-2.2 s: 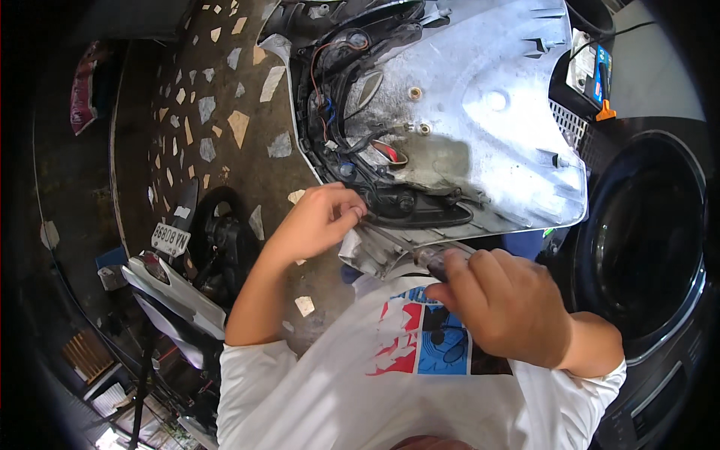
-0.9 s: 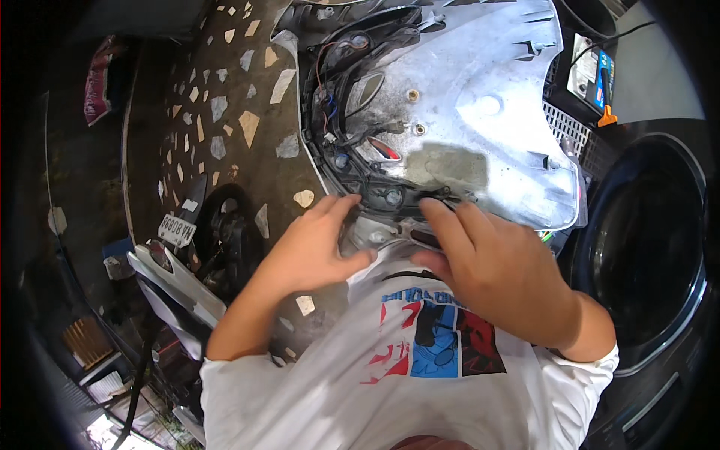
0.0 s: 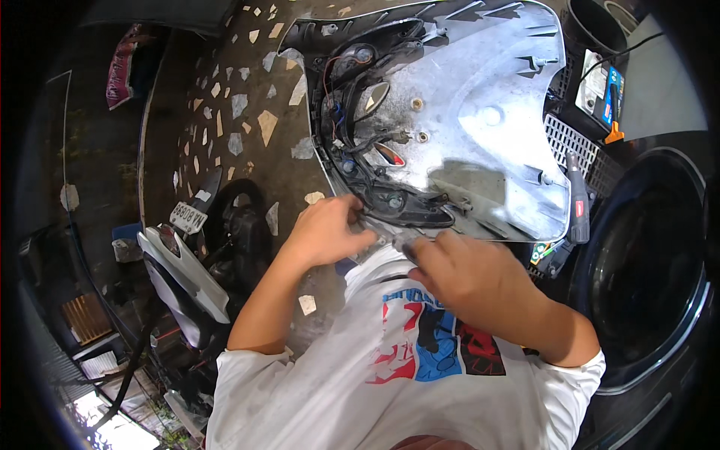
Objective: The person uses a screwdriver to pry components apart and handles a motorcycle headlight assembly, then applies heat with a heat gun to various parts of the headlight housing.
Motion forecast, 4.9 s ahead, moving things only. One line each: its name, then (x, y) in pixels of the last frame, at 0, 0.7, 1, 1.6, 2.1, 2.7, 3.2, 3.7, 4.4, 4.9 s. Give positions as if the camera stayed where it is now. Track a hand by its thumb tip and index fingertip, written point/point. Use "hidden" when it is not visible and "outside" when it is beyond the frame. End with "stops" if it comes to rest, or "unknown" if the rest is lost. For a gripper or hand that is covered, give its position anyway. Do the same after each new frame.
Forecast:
dark-handled screwdriver: (407, 247) (433, 242) (527, 215) (528, 220) (525, 222) (523, 221) (519, 226) (510, 222) (519, 225) (523, 221)
motorcycle headlight assembly: (338, 129) (338, 129) (338, 122) (343, 109) (345, 115) (344, 114) (343, 115) stops
left hand: (369, 235)/(354, 211) (367, 226)/(363, 215) (369, 204)/(368, 193) (411, 187)/(404, 194) (441, 208)/(444, 191) (441, 201)/(447, 194) (441, 206)/(449, 195) (439, 209)/(446, 194) (435, 203)/(444, 195) (437, 202)/(447, 196)
right hand: (435, 276)/(434, 259) (463, 271)/(460, 255) (565, 239)/(580, 232) (572, 239)/(584, 236) (553, 233)/(567, 230) (548, 225)/(562, 230) (542, 233)/(554, 234) (528, 261)/(531, 235) (540, 257)/(551, 222) (541, 253)/(552, 232)

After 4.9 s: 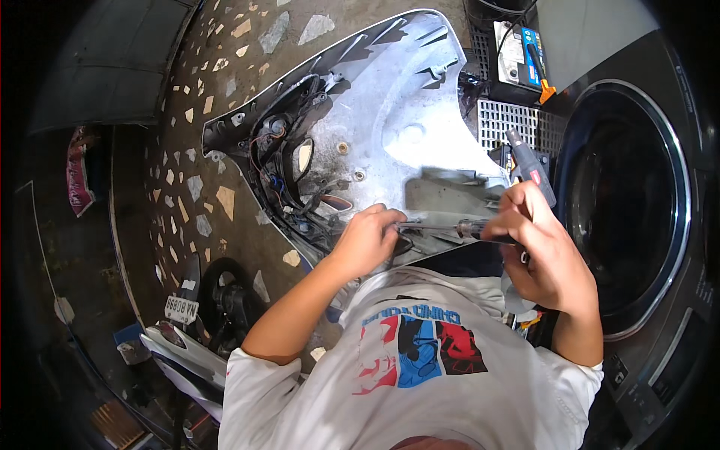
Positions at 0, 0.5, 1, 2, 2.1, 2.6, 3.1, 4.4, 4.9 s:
dark-handled screwdriver: (464, 228) (470, 223) (483, 209) hidden hidden hidden hidden hidden hidden
white motorcycle front fairing: (374, 155) (373, 155) (374, 157) (374, 145) (374, 145) (374, 145) (374, 145) (383, 151) (393, 141)
motorcycle headlight assembly: (274, 186) (275, 187) (275, 185) (282, 164) (282, 164) (282, 164) (282, 164) (296, 184) (298, 190)
left hand: (392, 231)/(400, 222) (394, 231)/(400, 223) (402, 233)/(403, 225) (334, 168)/(372, 164) (323, 160)/(377, 160) (338, 172)/(391, 165) (345, 183)/(366, 179) (287, 201)/(266, 195) (276, 189)/(282, 183)
right hand: (492, 249)/(495, 227) (508, 235)/(510, 213) (520, 211)/(533, 175) (399, 200)/(376, 173) (388, 194)/(379, 180) (456, 207)/(460, 194) (524, 236)/(532, 235) unknown

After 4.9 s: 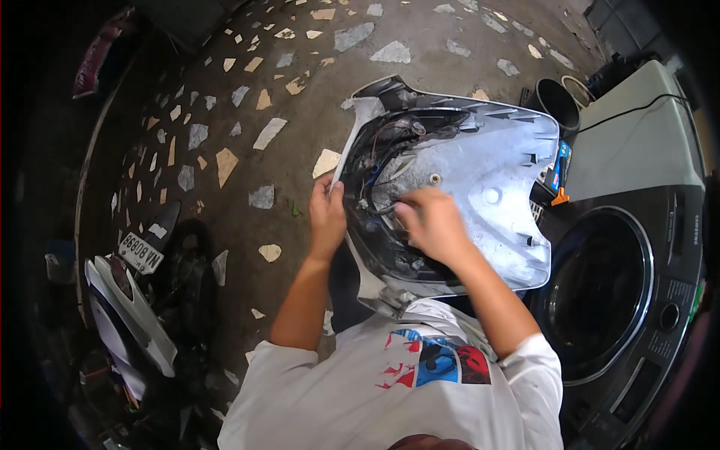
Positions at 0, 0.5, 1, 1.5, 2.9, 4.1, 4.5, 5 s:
white motorcycle front fairing: (459, 191) (447, 188) (434, 141) (405, 49) (439, 89) (430, 89) stops
motorcycle headlight assembly: (366, 193) (359, 192) (584, 152) (561, 165) (505, 111) (445, 160) (401, 136) (381, 135)
left hand: (337, 182)/(339, 178) (326, 179)/(327, 177) (314, 85)/(312, 92) (389, 58)/(392, 53) (445, 131)/(433, 130) (354, 130)/(403, 103) (317, 123)/(366, 93) (305, 115)/(349, 90)
right hand: (401, 210)/(405, 205) (379, 190)/(388, 196) (615, 179)/(612, 176) (571, 178)/(564, 186) (488, 125)/(485, 120) (499, 214)/(494, 204) (509, 266)/(521, 276) (516, 268)/(517, 281)

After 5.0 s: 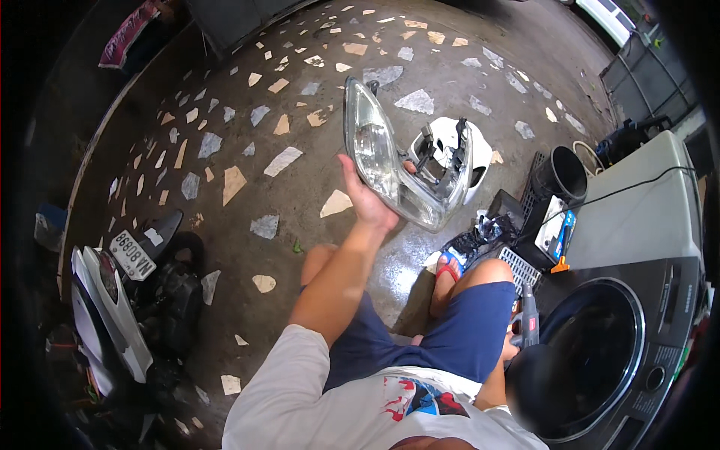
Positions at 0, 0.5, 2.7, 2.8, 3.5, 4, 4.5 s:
motorcycle headlight assembly: (407, 193) (371, 142) (329, 148) (324, 148) (315, 158) (331, 173) (318, 161)
gray heat gun: (529, 319) (591, 227) (434, 163) (433, 163) (449, 157) (483, 130) (459, 152)
left hand: (336, 159)/(383, 141) (319, 127)/(364, 116) (291, 130)/(318, 118) (286, 132)/(312, 120) (251, 151)/(283, 129) (261, 140)/(299, 127) (255, 151)/(286, 129)
right hand: (510, 331)/(509, 342) (573, 263)/(578, 260) (448, 199)/(466, 177) (448, 201)/(466, 178) (456, 192)/(477, 174) (480, 164)/(499, 156) (470, 185)/(486, 174)

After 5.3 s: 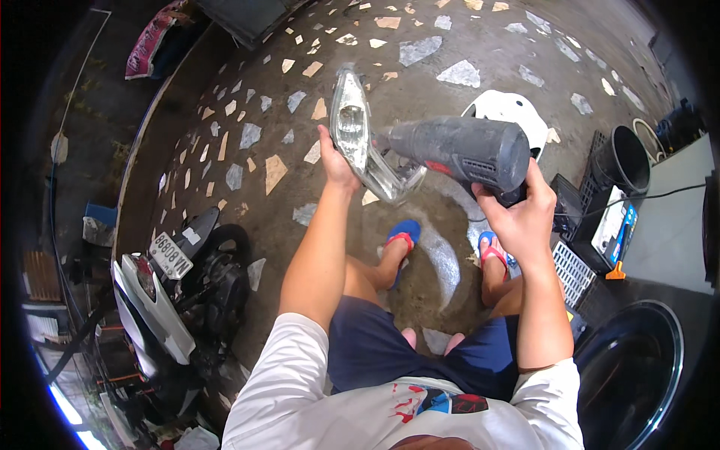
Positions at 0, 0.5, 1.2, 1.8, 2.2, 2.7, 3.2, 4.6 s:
motorcycle headlight assembly: (368, 157) (381, 154) (342, 149) (352, 146) (383, 157) (377, 147) (348, 139) (342, 152)
gray heat gun: (461, 150) (477, 133) (464, 169) (457, 168) (509, 123) (479, 147) (448, 174) (449, 177)
left hand: (316, 128)/(356, 121) (334, 122)/(376, 122) (279, 151)/(305, 124) (306, 129)/(339, 116) (347, 125)/(377, 125) (341, 122)/(372, 119) (308, 128)/(330, 109) (284, 145)/(305, 140)
right hand: (482, 188)/(505, 164) (484, 179)/(502, 154) (490, 209)/(505, 182) (483, 207)/(498, 181) (513, 168)/(530, 147) (496, 191)/(514, 170) (478, 215)/(494, 187) (475, 212)/(489, 183)

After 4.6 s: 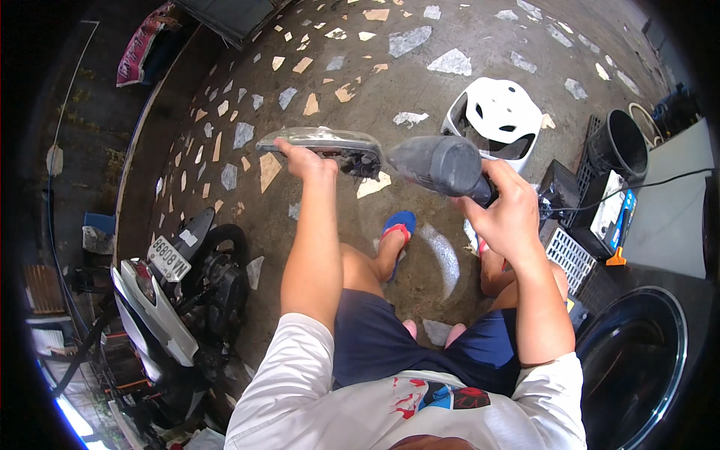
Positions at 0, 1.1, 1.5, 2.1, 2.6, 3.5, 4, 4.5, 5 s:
motorcycle headlight assembly: (332, 146) (341, 147) (339, 147) (329, 142) (334, 141) (334, 132) (374, 137) (374, 137) (361, 127)
gray heat gun: (439, 165) (436, 157) (442, 160) (462, 150) (444, 160) (450, 156) (478, 122) (467, 136) (448, 162)
left hand: (274, 142)/(295, 136) (279, 149)/(301, 139) (274, 156)/(298, 140) (258, 154)/(280, 122) (268, 139)/(292, 111) (279, 127)/(306, 102) (330, 111)/(363, 106) (333, 110)/(365, 103) (327, 110)/(357, 103)
right hand: (467, 200)/(480, 170) (465, 200)/(479, 169) (468, 200)/(483, 170) (482, 192)/(498, 173) (471, 203)/(486, 175) (478, 203)/(491, 174) (485, 172)/(503, 147) (480, 182)/(500, 157) (480, 205)/(495, 174)

